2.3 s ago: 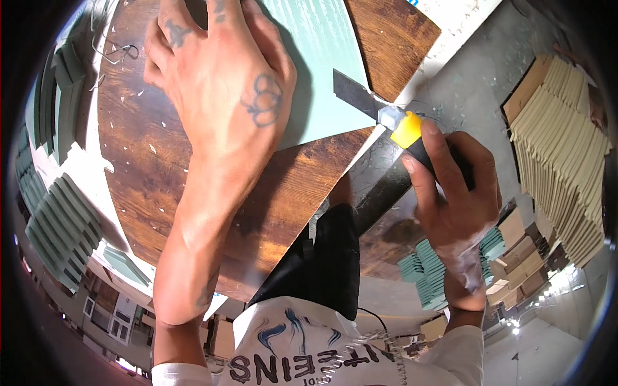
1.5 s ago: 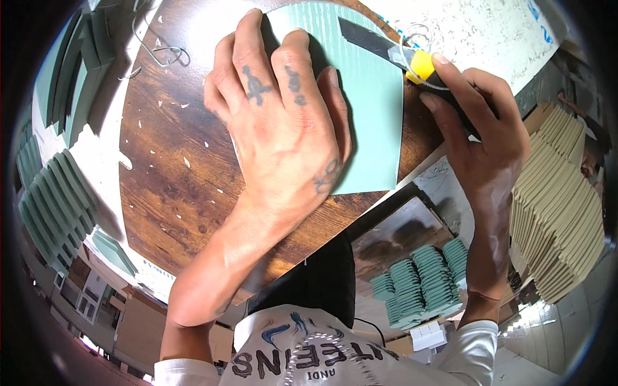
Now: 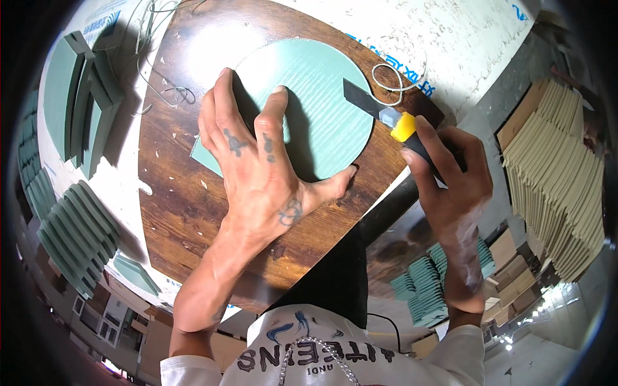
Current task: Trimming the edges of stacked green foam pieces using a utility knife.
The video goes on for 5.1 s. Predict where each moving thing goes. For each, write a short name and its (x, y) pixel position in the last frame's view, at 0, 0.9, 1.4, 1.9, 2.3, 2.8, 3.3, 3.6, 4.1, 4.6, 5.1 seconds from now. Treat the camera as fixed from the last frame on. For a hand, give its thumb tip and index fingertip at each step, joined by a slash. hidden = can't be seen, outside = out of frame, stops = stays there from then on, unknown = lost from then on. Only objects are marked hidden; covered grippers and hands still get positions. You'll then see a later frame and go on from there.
yellow and black utility knife: (404, 127) (410, 128) (405, 81) (372, 35) (374, 92) (377, 98) (336, 58) (288, 41) (231, 39) (162, 34) (452, 126)
green arch-shaped foam piece: (301, 111) (296, 116) (296, 116) (278, 111) (255, 147) (261, 129) (255, 128) (227, 134) (199, 143) (216, 145) (305, 102)
left hand: (348, 173)/(284, 85) (342, 179)/(280, 91) (350, 174)/(286, 90) (338, 163)/(294, 97) (267, 212)/(301, 131) (219, 123)/(176, 134) (217, 129)/(180, 134) (224, 136)/(200, 144) (234, 130)/(214, 144) (265, 114)/(243, 126) (333, 117)/(263, 97)
right hand: (406, 156)/(417, 122) (423, 152)/(421, 118) (428, 106)/(408, 60) (414, 45)/(369, 7) (393, 103)/(372, 75) (400, 121)/(376, 80) (369, 69)/(325, 38) (323, 39)/(274, 23) (260, 33)/(209, 36) (178, 29)/(163, 23) (418, 147)/(430, 140)

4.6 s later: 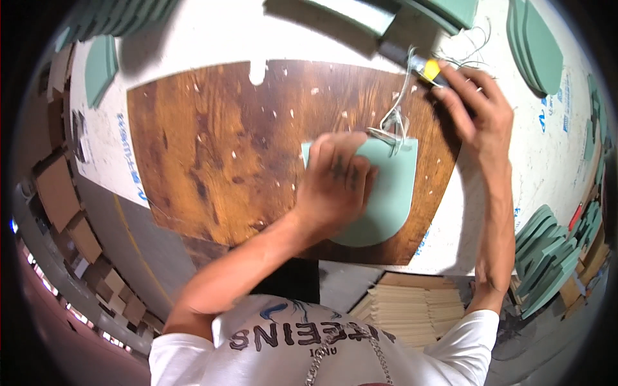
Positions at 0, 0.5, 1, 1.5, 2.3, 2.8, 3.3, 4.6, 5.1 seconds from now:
yellow and black utility knife: (431, 70) (401, 266) (496, 239) (490, 135) (347, 278) (360, 268) (368, 267) (411, 226) (412, 233)
green arch-shaped foam piece: (372, 188) (399, 216) (512, 167) (537, 54) stops
green arch-shaped foam piece: hidden outside outside outside (363, 191) (373, 194) (370, 201) (369, 202) (367, 196)
left hand: (370, 172)/(364, 169) (385, 218)/(388, 176) unknown
right hand: (436, 93)/(441, 70) (380, 257)/(384, 258) (504, 223)/(503, 216) (489, 113)/(490, 113) (341, 285)/(346, 269) (347, 277)/(366, 276) (357, 275)/(376, 274) (405, 240)/(425, 231) (406, 247)/(427, 234)

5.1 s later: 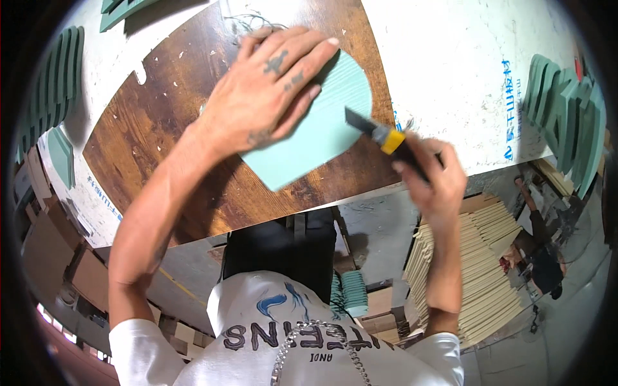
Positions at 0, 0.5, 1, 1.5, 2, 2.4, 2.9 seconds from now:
yellow and black utility knife: (392, 142) (371, 146) (371, 97) (367, 70) (362, 121) (363, 104) (358, 59)
green arch-shaped foam piece: (304, 121) (292, 93) (291, 92) (288, 93) (260, 85) stops
left hand: (315, 86)/(341, 40) (292, 65)/(267, 36) (286, 75)/(267, 39) (283, 68)/(264, 35) (251, 55)/(196, 53) (247, 59)/(203, 49) (252, 62)/(205, 46)
right hand: (395, 163)/(407, 133) (367, 167)/(387, 141) (375, 125)/(392, 86) (379, 95)/(382, 56) (373, 144)/(378, 108) (374, 131)/(376, 93) (377, 79)/(364, 43)

